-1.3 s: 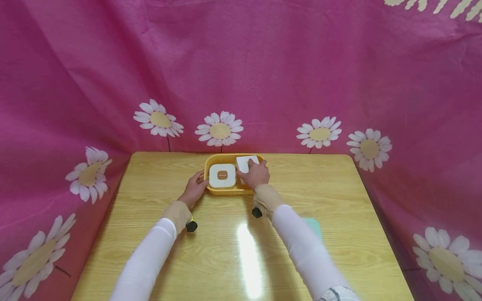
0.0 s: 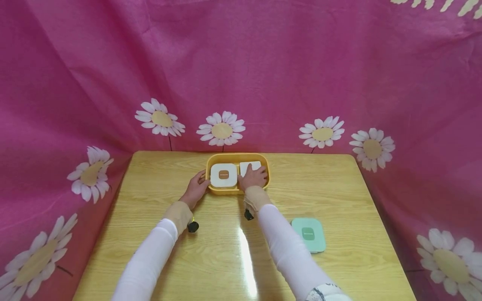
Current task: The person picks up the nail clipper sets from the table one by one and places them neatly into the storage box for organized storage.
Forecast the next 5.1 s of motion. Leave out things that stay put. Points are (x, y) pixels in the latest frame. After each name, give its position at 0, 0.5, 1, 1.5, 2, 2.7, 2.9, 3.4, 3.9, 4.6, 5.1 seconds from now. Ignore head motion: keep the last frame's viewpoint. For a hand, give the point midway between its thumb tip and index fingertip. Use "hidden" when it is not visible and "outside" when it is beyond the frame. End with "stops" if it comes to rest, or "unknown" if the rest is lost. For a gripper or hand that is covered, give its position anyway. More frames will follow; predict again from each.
right hand: (248, 168) (248, 170) (249, 170) (244, 167) (247, 168) (267, 178) (279, 184) (295, 216) (297, 232) stops

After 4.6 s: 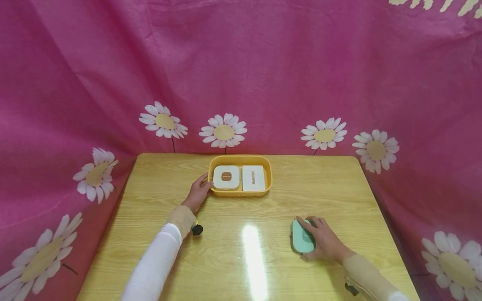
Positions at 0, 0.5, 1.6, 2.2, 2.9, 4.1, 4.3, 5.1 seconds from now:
mint green nail clipper case: (307, 237) (305, 236) (296, 213) (280, 194) (261, 182) (234, 173) (234, 172) (224, 175)
right hand: (298, 233) (298, 231) (293, 210) (278, 193) (260, 181) (235, 172) (233, 172) (225, 177)

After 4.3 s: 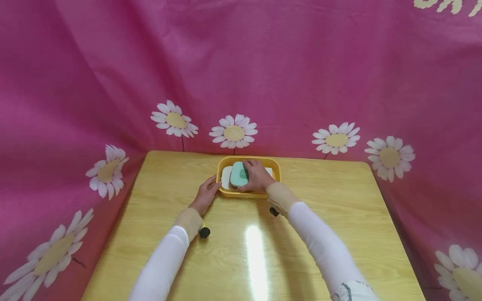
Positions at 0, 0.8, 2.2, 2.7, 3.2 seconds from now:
mint green nail clipper case: (243, 174) (233, 176) stops

